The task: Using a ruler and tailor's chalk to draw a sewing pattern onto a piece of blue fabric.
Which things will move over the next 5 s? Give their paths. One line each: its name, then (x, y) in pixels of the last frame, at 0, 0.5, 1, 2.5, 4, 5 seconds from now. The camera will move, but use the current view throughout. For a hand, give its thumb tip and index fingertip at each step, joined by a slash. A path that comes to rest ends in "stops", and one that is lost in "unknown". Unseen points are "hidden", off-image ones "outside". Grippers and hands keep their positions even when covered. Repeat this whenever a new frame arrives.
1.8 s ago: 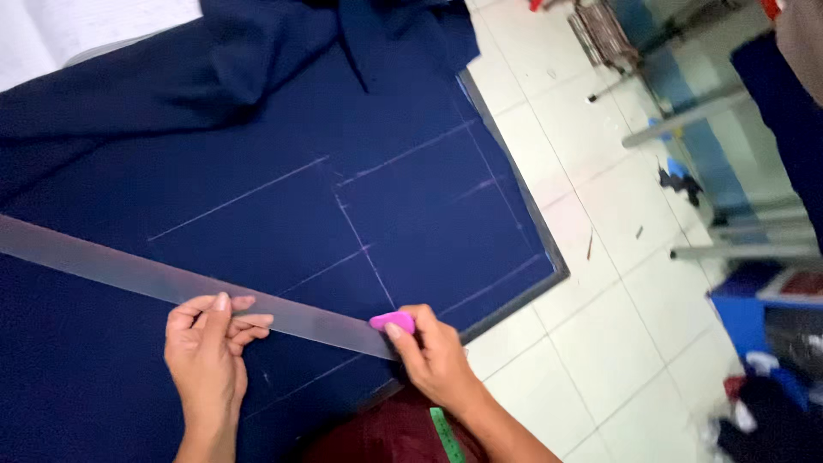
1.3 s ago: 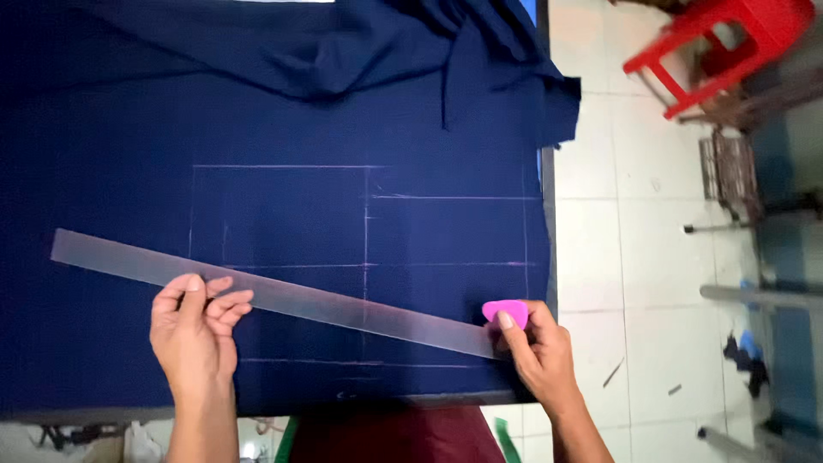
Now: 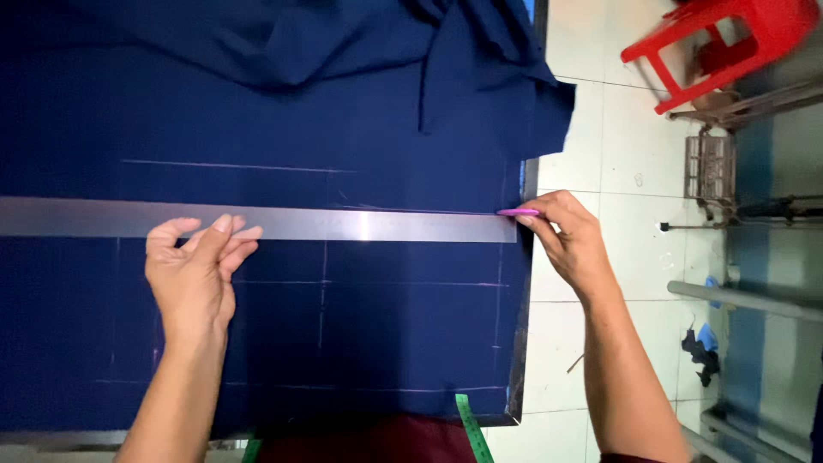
long clear plastic ruler: (257, 223) (210, 217) (191, 211) (167, 184) (256, 124) (60, 190)
pink tailor's chalk: (519, 212) (495, 214) (447, 210) (389, 205) (352, 191) (382, 220)
left hand: (228, 220)/(190, 223) (225, 209)/(185, 209) (229, 212)/(190, 213) (209, 192)/(168, 187) (245, 101)/(215, 85) (52, 213)/(43, 185)
right hand: (521, 217)/(515, 211) (495, 217)/(495, 211) (445, 210)/(445, 207) (386, 208)/(386, 206) (346, 194)/(357, 202) (385, 227)/(377, 204)

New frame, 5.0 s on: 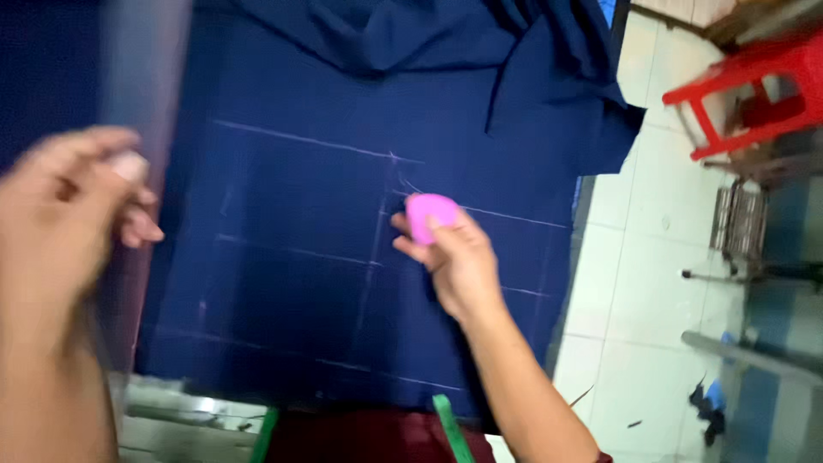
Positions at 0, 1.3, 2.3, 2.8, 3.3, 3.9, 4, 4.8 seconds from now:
long clear plastic ruler: (139, 141) (489, 384) (505, 444) (468, 451) outside outside outside (481, 457)
pink tailor's chalk: (431, 216) (586, 328) (544, 355) (565, 347) (597, 314) (596, 308) (596, 308) (589, 311)
left hand: (129, 161)/(124, 135) (492, 413)/(474, 385) outside/(493, 443) (485, 454)/(461, 429) outside/(472, 460) outside/(466, 452) stops
right hand: (435, 223)/(427, 201) (585, 334)/(577, 327) (548, 366)/(530, 350) (569, 359)/(551, 342) (598, 322)/(583, 310) (597, 317)/(582, 300) (597, 317)/(581, 300) (590, 319)/(577, 304)

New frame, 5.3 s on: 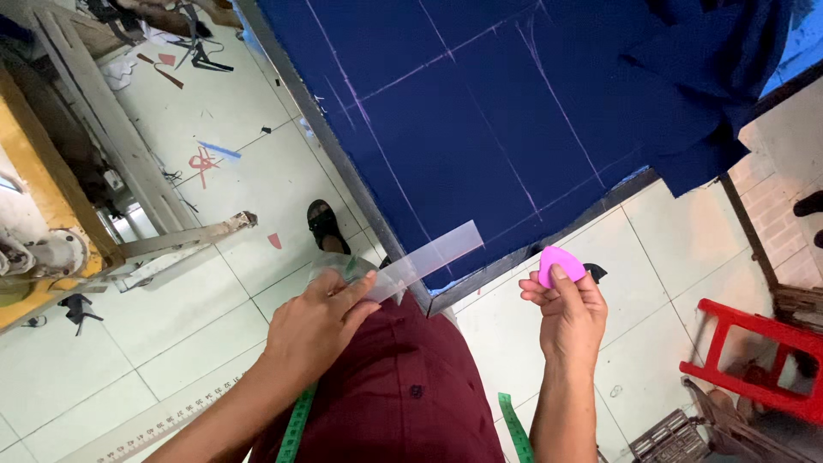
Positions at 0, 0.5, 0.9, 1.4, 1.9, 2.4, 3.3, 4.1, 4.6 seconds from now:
long clear plastic ruler: (375, 287) (377, 287) (386, 271) (430, 235) (436, 234) (440, 233) (437, 232) (416, 250) (420, 251)
pink tailor's chalk: (559, 266) (539, 270) (539, 274) (568, 262) (584, 208) (573, 202) (542, 215) (558, 246) (530, 231)
left hand: (375, 311)/(371, 276) (375, 306)/(372, 278) (374, 292)/(375, 264) (429, 249)/(434, 221) (432, 247)/(436, 219) (434, 247)/(437, 220) (433, 247)/(435, 220) (407, 266)/(413, 241) (411, 270)/(415, 242)
right hand: (555, 268)/(553, 256) (539, 272)/(534, 273) (538, 273)/(533, 277) (566, 259)/(565, 263) (580, 208)/(583, 208) (566, 202)/(571, 196) (538, 215)/(540, 212) (551, 248)/(554, 255) (523, 230)/(526, 228)

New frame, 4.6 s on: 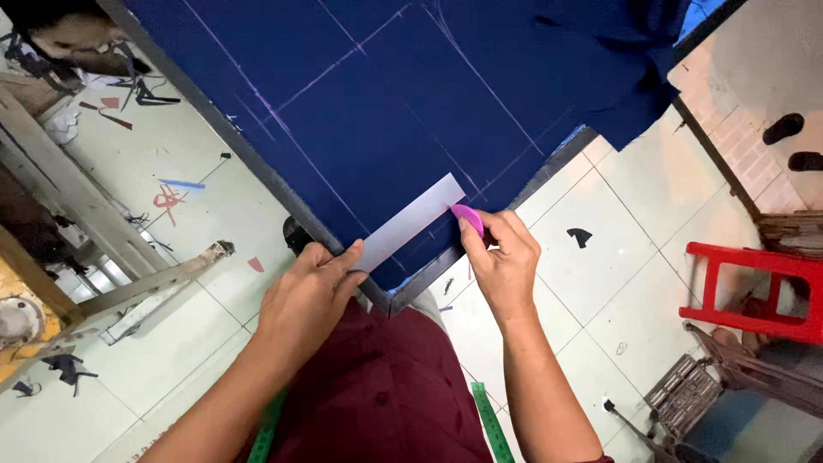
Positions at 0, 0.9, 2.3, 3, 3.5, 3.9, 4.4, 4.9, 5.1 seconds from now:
long clear plastic ruler: (364, 258) (349, 272) (351, 271) (298, 230) outside (319, 5) (356, 40) (323, 28) outside
pink tailor's chalk: (468, 219) (498, 233) (460, 225) (503, 259) (389, 239) (344, 198) (381, 53) (414, 187) (416, 184)
left hand: (357, 279)/(358, 250) (341, 289)/(339, 265) (342, 295)/(344, 269) (270, 260)/(278, 236) outside (317, 44)/(319, 31) (355, 62)/(350, 45) (322, 27)/(312, 6) outside
right hand: (461, 219)/(463, 217) (492, 235)/(496, 242) (454, 226)/(454, 225) (496, 265)/(497, 268) (387, 241)/(378, 226) (343, 195)/(344, 188) (377, 52)/(381, 65) (410, 186)/(404, 190) (421, 186)/(419, 184)

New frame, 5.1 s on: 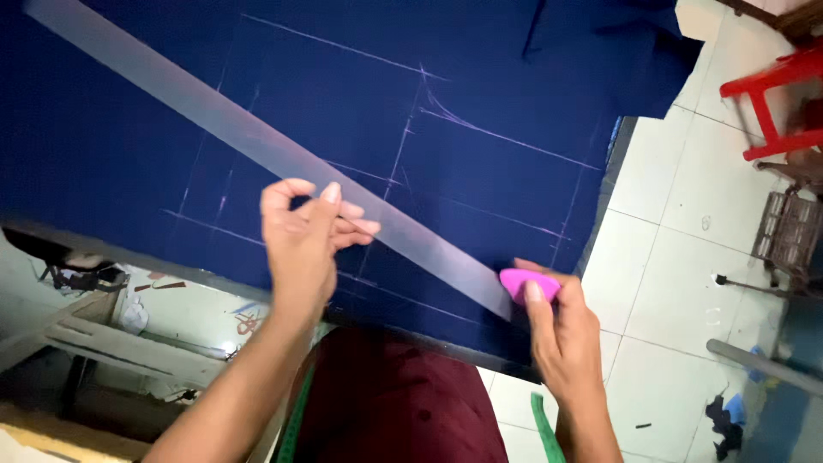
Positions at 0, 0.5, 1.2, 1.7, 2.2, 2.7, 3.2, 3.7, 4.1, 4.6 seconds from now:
long clear plastic ruler: (283, 157) (422, 220) (420, 213) (420, 213) (415, 212) (420, 215) (415, 209) (417, 207) (418, 207) (424, 213)
pink tailor's chalk: (529, 284) (613, 259) (619, 251) (629, 239) (411, 174) (515, 227) (616, 257) (633, 213) (644, 211) (454, 182)
left hand: (336, 193)/(315, 193) (432, 245)/(416, 211) (438, 245)/(421, 213) (449, 252)/(424, 210) (451, 251)/(431, 216) (454, 252)/(433, 214) (452, 256)/(435, 216) (454, 258)/(437, 213) stops
right hand: (539, 289)/(527, 277) (619, 256)/(609, 260) (626, 246)/(615, 255) (626, 232)/(624, 237) (408, 179)/(405, 157) (520, 234)/(506, 222) (620, 255)/(620, 251) (641, 209)/(639, 210) (644, 204)/(650, 206) (442, 189)/(447, 182)

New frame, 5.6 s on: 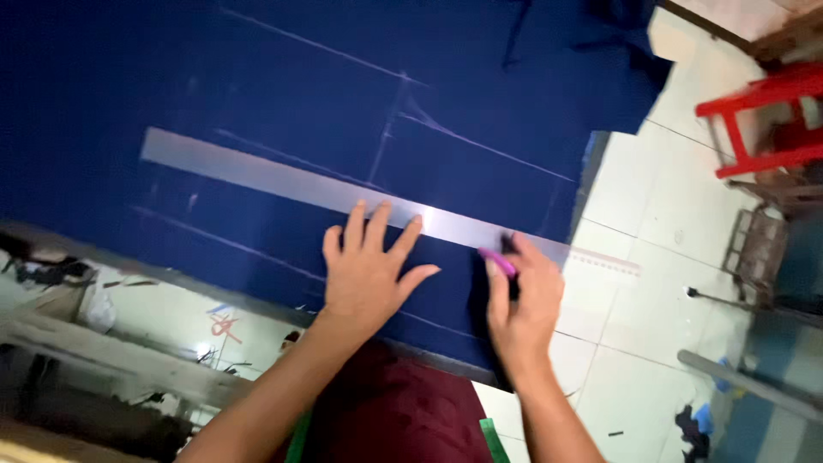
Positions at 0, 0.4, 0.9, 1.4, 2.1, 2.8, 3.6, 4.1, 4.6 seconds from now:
long clear plastic ruler: (392, 212) (385, 208) (396, 213) (392, 210) (376, 253) (376, 254) (383, 258) (377, 253) (381, 259)
pink tailor's chalk: (498, 262) (388, 179) (496, 216) (603, 222) (590, 285) (587, 279) (457, 245) (387, 229) (517, 283)
left hand: (438, 268)/(418, 218) (439, 265)/(415, 225) (440, 264)/(418, 219) (436, 264)/(422, 219) (426, 316)/(409, 265) (426, 319)/(416, 265) (443, 318)/(418, 267) (449, 320)/(430, 269) (450, 322)/(433, 270)
right hand: (486, 261)/(494, 259) (382, 186)/(381, 166) (500, 216)/(488, 212) (601, 219)/(608, 216) (596, 284)/(589, 282) (593, 279)/(587, 278) (460, 251)/(470, 222) (390, 233)/(383, 221) (527, 290)/(515, 280)

